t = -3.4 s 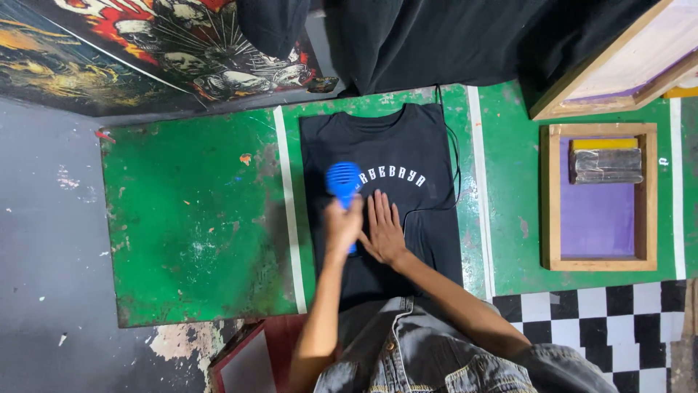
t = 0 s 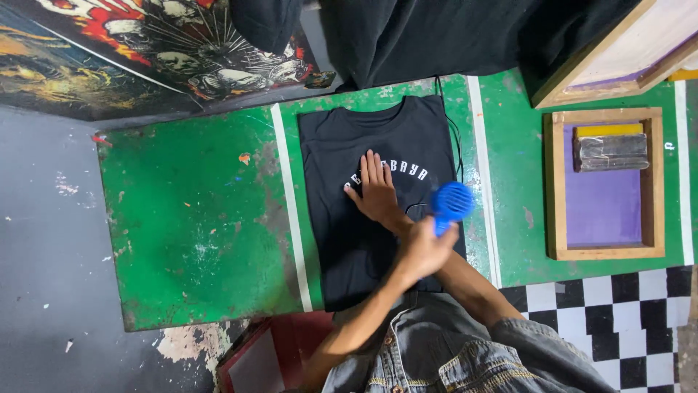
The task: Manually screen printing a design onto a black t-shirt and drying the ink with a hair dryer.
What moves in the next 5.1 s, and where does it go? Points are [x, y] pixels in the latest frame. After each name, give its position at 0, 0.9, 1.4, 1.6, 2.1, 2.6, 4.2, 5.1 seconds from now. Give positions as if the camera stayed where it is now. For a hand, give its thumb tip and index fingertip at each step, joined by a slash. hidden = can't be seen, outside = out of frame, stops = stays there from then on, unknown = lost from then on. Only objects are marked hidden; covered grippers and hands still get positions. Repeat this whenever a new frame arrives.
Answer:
blue hair dryer: [450, 206] [280, 214] [444, 196] [467, 203] [311, 189] [366, 183] [440, 193] [289, 199]
left hand: [458, 229]/[446, 239] [295, 223]/[298, 229] [450, 218]/[442, 224] [470, 227]/[456, 233] [324, 202]/[325, 210] [378, 198]/[361, 190] [445, 216]/[435, 227] [305, 207]/[307, 218]
right hand: [345, 190]/[363, 157] [354, 235]/[368, 203] [342, 204]/[356, 173] [340, 194]/[354, 163] [352, 227]/[366, 196] [349, 222]/[357, 189] [335, 200]/[353, 171] [348, 230]/[363, 198]

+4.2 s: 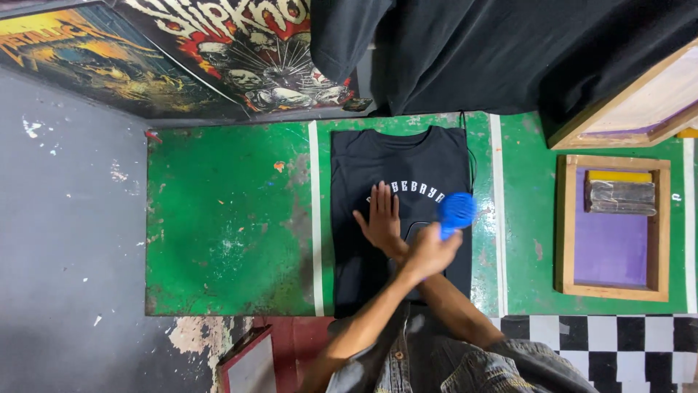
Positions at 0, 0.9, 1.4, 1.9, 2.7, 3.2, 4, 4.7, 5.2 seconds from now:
blue hair dryer: [456, 214] [312, 205] [471, 213] [345, 200] [443, 217] [355, 201] [357, 219] [329, 147] [366, 236]
left hand: [459, 236]/[448, 246] [326, 215]/[326, 225] [478, 233]/[464, 244] [354, 213]/[354, 218] [442, 233]/[434, 244] [366, 215]/[366, 222] [366, 228]/[363, 239] [340, 161]/[338, 174] [374, 247]/[371, 262]
right hand: [353, 212]/[373, 186] [363, 242]/[379, 213] [353, 196]/[373, 169] [358, 247]/[375, 217] [354, 203]/[373, 175] [362, 230]/[373, 200] [361, 240]/[366, 208] [421, 217]/[448, 196] [359, 221]/[373, 193]

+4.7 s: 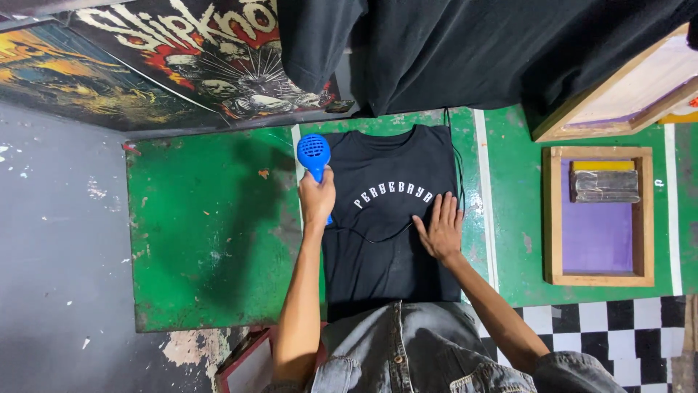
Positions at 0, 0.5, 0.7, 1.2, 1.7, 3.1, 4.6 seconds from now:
blue hair dryer: [314, 156] [357, 244] [362, 249] [336, 152] [339, 166] [341, 184] [352, 214]
left hand: [326, 170]/[325, 183] [366, 255]/[363, 270] [371, 261]/[367, 277] [345, 167]/[345, 182] [349, 179]/[349, 191] [351, 196]/[352, 210] [362, 225]/[362, 235]
right hand: [412, 219]/[438, 197] [350, 227]/[362, 198] [338, 231]/[353, 200] [376, 234]/[401, 208] [382, 217]/[406, 192] [375, 206]/[397, 183] [345, 211]/[357, 183]

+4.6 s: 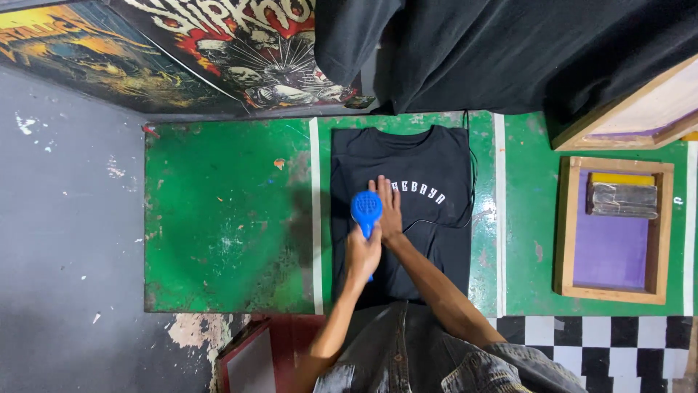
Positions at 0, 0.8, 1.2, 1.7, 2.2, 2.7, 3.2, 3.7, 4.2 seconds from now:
blue hair dryer: [366, 212] [352, 153] [362, 182] [369, 241] [366, 144] [363, 197] [351, 248] [382, 139] [371, 227]
left hand: [376, 223]/[375, 234] [361, 167]/[360, 181] [369, 194]/[369, 206] [377, 253]/[373, 265] [373, 159]/[373, 171] [369, 205]/[370, 219] [359, 260]/[358, 274] [389, 157]/[387, 171] [378, 237]/[376, 253]
right hand: [358, 209]/[372, 182] [414, 209]/[438, 186] [381, 217]/[397, 189] [348, 233]/[360, 201] [383, 199]/[403, 173] [384, 226]/[404, 199] [426, 216]/[454, 196] [365, 222]/[371, 192] [415, 216]/[439, 196]

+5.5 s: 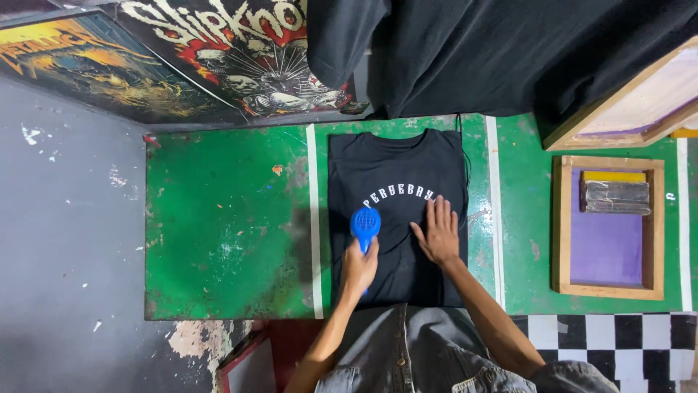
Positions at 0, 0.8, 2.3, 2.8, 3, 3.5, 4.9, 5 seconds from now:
blue hair dryer: [365, 228] [368, 152] [372, 155] [358, 256] [366, 244] [371, 145] [363, 210] [364, 181]
left hand: [372, 237]/[370, 251] [375, 167]/[374, 183] [378, 168]/[376, 182] [366, 264]/[363, 280] [373, 255]/[370, 271] [377, 162]/[374, 174] [371, 222]/[369, 234] [371, 193]/[370, 205]
right hand: [412, 225]/[430, 199] [357, 228]/[366, 205] [355, 234]/[361, 209] [431, 219]/[454, 199] [419, 218]/[441, 196] [349, 240]/[354, 214] [365, 239]/[369, 210] [364, 236]/[369, 207]

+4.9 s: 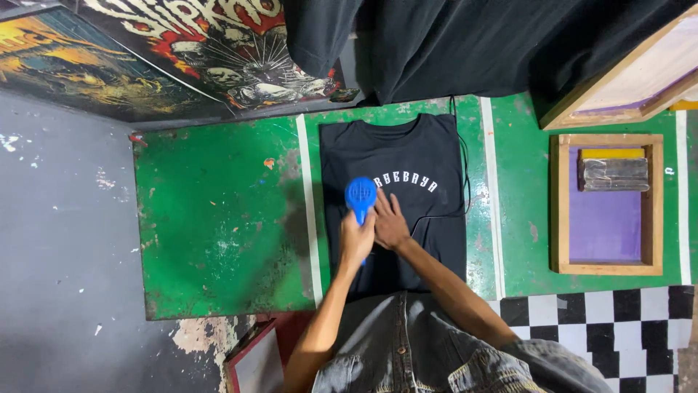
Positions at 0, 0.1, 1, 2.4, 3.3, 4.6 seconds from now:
blue hair dryer: [361, 198] [361, 168] [361, 236] [362, 237] [356, 228] [353, 252]
left hand: [369, 210]/[368, 222] [368, 180]/[368, 193] [370, 245]/[369, 256] [372, 249]/[370, 261] [366, 237]/[365, 252] [363, 262]/[362, 275]
right hand: [365, 227]/[367, 197] [364, 223]/[367, 193] [341, 220]/[349, 190] [352, 217]/[359, 188] [361, 214]/[368, 185] [354, 212]/[361, 184]

